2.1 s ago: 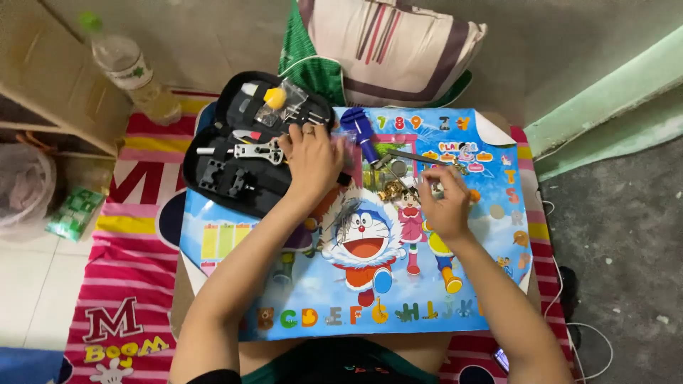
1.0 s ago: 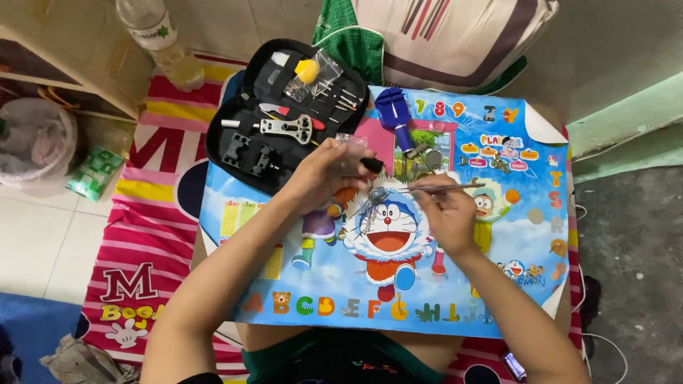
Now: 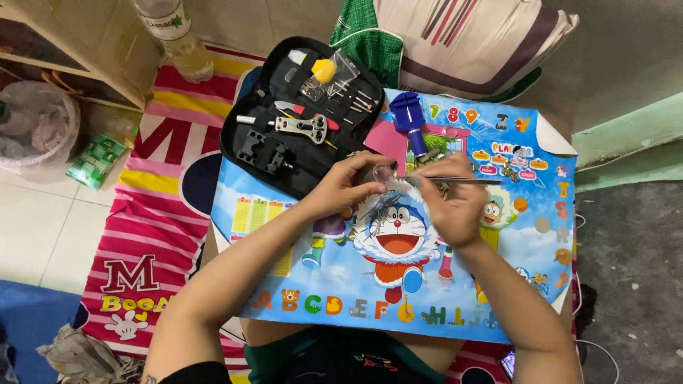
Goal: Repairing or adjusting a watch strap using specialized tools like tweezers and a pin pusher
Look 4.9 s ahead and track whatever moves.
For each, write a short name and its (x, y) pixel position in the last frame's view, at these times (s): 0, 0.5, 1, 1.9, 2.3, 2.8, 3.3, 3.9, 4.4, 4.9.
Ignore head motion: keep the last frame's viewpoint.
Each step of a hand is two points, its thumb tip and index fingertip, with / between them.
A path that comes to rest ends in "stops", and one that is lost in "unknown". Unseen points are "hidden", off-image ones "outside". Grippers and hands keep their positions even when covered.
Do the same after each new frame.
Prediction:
metal tweezers: (452, 179) (420, 185) (468, 168) (423, 182) (433, 178) (444, 181) (428, 183) (436, 178) (422, 184) (443, 177)
small clear plastic bag: (381, 174) (378, 171) (383, 177) (362, 151) (366, 155) (375, 177) (380, 186) (374, 176) (374, 175) (376, 185)
left hand: (388, 190)/(393, 161) (385, 180)/(393, 159) (387, 189)/(396, 163) (351, 135)/(373, 131) (364, 151)/(380, 139) (377, 192)/(389, 162) (380, 208)/(393, 170) (380, 192)/(390, 163) (382, 190)/(392, 162) (383, 205)/(393, 176)
right hand: (413, 175)/(414, 178) (405, 190)/(410, 185) (426, 176)/(436, 174) (408, 189)/(412, 187) (414, 183)/(418, 182) (415, 187)/(422, 187) (409, 186)/(415, 187) (412, 180)/(415, 177) (398, 190)/(400, 186) (406, 182)/(411, 177)

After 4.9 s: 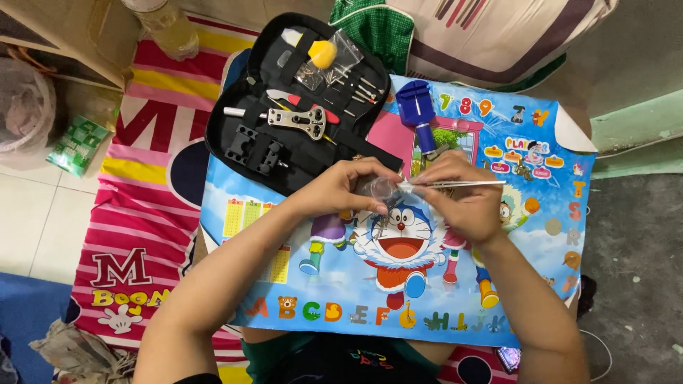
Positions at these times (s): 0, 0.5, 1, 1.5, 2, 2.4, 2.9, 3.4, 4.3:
metal tweezers: (455, 185) (425, 184) (450, 173) (450, 183) (431, 190) (422, 190) (464, 177) (442, 188) (433, 189)
small clear plastic bag: (380, 190) (371, 168) (374, 176) (378, 187) (375, 180) (376, 181) stops
left hand: (387, 213)/(399, 180) (385, 186)/(391, 158) (391, 192)/(397, 166) (391, 204)/(398, 178) (386, 192)/(396, 166) (388, 196)/(396, 170) (390, 207)/(398, 182) (389, 195)/(397, 175) (390, 200)/(397, 178)
right hand: (413, 187)/(419, 183) (402, 191)/(402, 186) (418, 186)/(427, 181) (410, 186)/(418, 182) (409, 202)/(407, 194) (407, 197)/(407, 195) (428, 187)/(436, 185) (419, 195)/(420, 193) (415, 195)/(417, 196)

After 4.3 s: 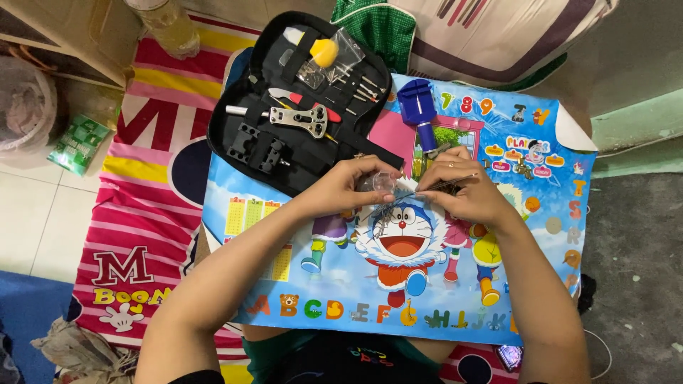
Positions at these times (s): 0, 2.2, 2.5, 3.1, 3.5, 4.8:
metal tweezers: (435, 188) (477, 179) (473, 180) (467, 185) (468, 194) (453, 182)
small clear plastic bag: (380, 185) (383, 176) (383, 176) (383, 176) (383, 174) (394, 183)
left hand: (393, 198)/(399, 177) outside outside outside (409, 201)/(411, 164) (389, 186)/(400, 159)
right hand: (417, 194)/(419, 195) (446, 162)/(453, 164) (442, 164)/(450, 167) (438, 168)/(445, 172) (432, 175)/(438, 178) (420, 181)/(426, 181)

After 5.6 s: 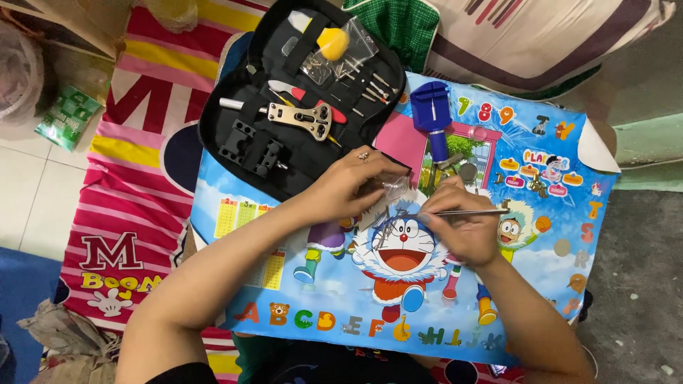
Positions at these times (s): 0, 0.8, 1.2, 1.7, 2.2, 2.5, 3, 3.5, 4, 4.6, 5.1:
metal tweezers: (459, 212) (443, 216) (457, 213) (460, 203) (456, 214) (463, 206) (445, 209) (461, 211) (448, 215) (464, 212) (449, 220)
right hand: (418, 215)/(422, 216) (412, 211)/(419, 214) (420, 215)/(425, 217) (424, 202)/(430, 202) (421, 218)/(423, 217) (425, 204)/(430, 201) (419, 211)/(423, 213) (425, 211)/(430, 209) (418, 217)/(422, 221) (426, 209)/(430, 209) (419, 221)/(427, 224)

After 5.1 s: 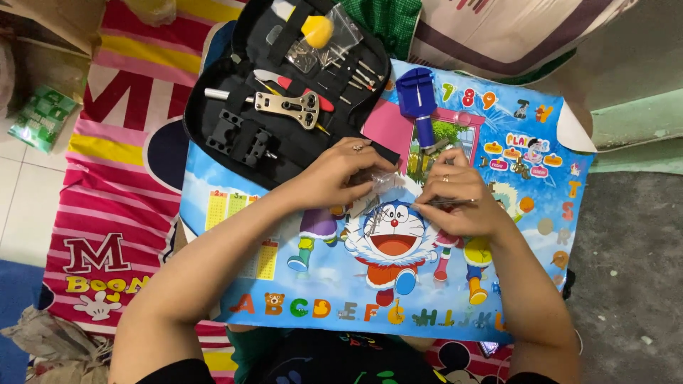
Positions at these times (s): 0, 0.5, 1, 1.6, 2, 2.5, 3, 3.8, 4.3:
metal tweezers: (440, 203) (421, 263) (439, 269) (456, 232) (447, 235) (401, 247) (463, 210) (429, 310) (433, 295)
left hand: (373, 184)/(391, 171) (374, 183)/(392, 171) (377, 184)/(392, 171) (380, 196)/(395, 175) (379, 193)/(393, 169) (377, 186)/(392, 166) (376, 199)/(394, 180) stops
right hand: (411, 205)/(418, 208) (411, 269)/(402, 258) (409, 263)/(404, 258) (422, 220)/(420, 219) (416, 226)/(409, 224) (374, 249)/(372, 249) (426, 203)/(427, 202) (396, 301)/(400, 293) (405, 286)/(398, 288)

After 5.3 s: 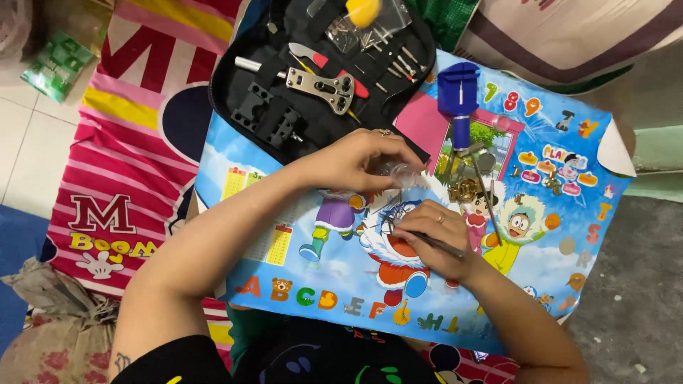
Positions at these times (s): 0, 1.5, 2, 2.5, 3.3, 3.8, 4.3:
metal tweezers: (427, 238) hidden hidden hidden (428, 234) (479, 247) (442, 231)
small clear plastic bag: (403, 175) (408, 178) (415, 182) (416, 184) (397, 181) (395, 182) (400, 177)
left hand: (401, 185)/(422, 172) (404, 188)/(428, 169) (404, 192)/(430, 175) (405, 193)/(431, 174) (391, 192)/(420, 169) (388, 192)/(416, 171) (387, 181)/(418, 167)

